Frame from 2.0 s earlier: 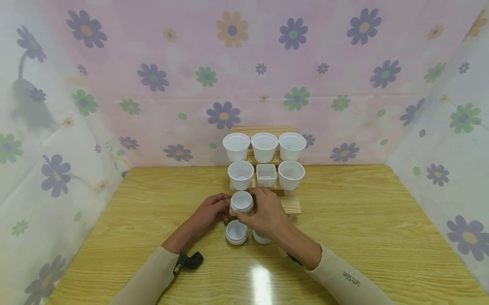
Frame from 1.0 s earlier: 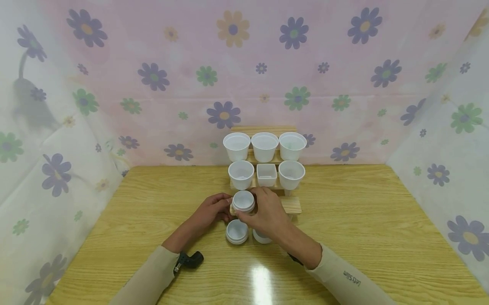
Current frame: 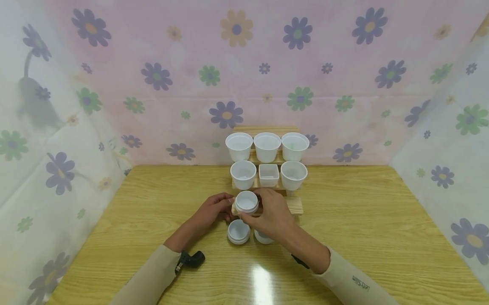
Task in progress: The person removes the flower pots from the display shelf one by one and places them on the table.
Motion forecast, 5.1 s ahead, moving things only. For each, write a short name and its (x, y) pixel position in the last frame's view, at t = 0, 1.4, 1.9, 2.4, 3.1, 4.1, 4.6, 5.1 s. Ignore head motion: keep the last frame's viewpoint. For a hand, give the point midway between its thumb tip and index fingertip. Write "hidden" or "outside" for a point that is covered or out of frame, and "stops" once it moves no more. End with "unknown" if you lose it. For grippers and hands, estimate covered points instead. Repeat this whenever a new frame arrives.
small round white pot: (247, 202) (247, 204) (253, 205) (258, 206) (270, 212) (286, 220) (288, 224) (289, 228)
right hand: (240, 204) (241, 208) (247, 208) (253, 210) (265, 215) (280, 223) (283, 226) (284, 230)

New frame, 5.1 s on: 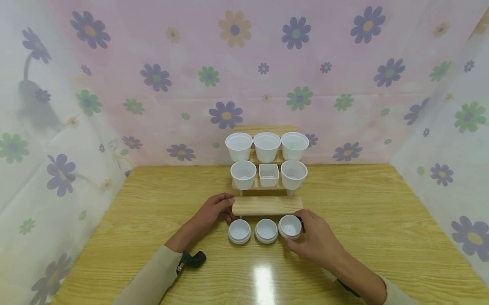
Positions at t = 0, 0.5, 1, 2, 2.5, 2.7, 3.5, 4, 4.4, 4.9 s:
right hand: (284, 229) (284, 230) (287, 229) (290, 229) (294, 214) (296, 206) (299, 183) (295, 173) (292, 171) (289, 173)

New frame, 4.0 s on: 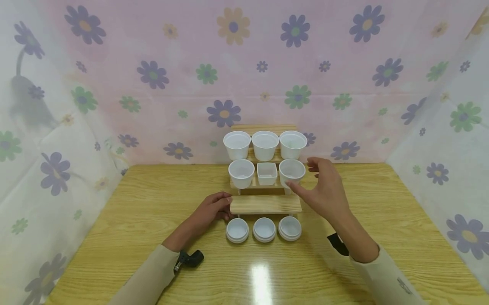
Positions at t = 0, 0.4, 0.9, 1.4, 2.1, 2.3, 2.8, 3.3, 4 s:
tapered round white pot: (292, 173) (292, 173) (292, 173) (291, 173) (293, 172) (292, 173) (290, 176) (287, 179) (282, 184)
right hand: (293, 172) (290, 170) (287, 172) (286, 172) (287, 173) (286, 173) (284, 177) (281, 179) (275, 186)

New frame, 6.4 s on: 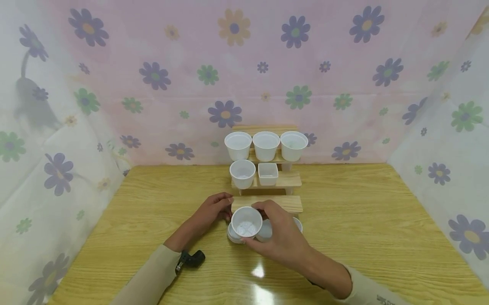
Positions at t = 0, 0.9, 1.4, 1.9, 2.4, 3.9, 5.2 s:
tapered round white pot: (247, 222) (238, 238) (235, 247) (234, 249) (234, 251) stops
right hand: (242, 226) (232, 241) (229, 249) (228, 251) (228, 253) (227, 252) (251, 206)

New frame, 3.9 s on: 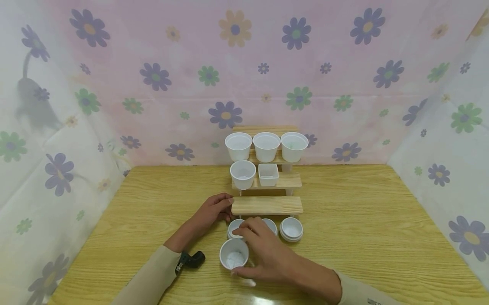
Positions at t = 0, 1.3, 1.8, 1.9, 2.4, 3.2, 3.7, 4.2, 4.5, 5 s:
square white pot: (268, 175) (268, 175) (268, 175) (268, 175) (268, 175) (268, 174) (268, 174) (270, 175) (271, 178) (273, 187)
right hand: (228, 253) (251, 207) (258, 194) (259, 191) (266, 179) (267, 174) (267, 174) (268, 175) (269, 178) (271, 188)

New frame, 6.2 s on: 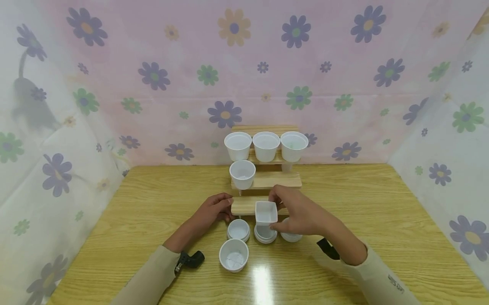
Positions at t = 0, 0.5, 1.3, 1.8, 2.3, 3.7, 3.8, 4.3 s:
square white pot: (266, 213) (266, 221) (263, 237) (263, 245) (263, 252) (265, 257) stops
right hand: (265, 216) (264, 224) (262, 240) (264, 247) (265, 255) (268, 257) (265, 250) (256, 205)

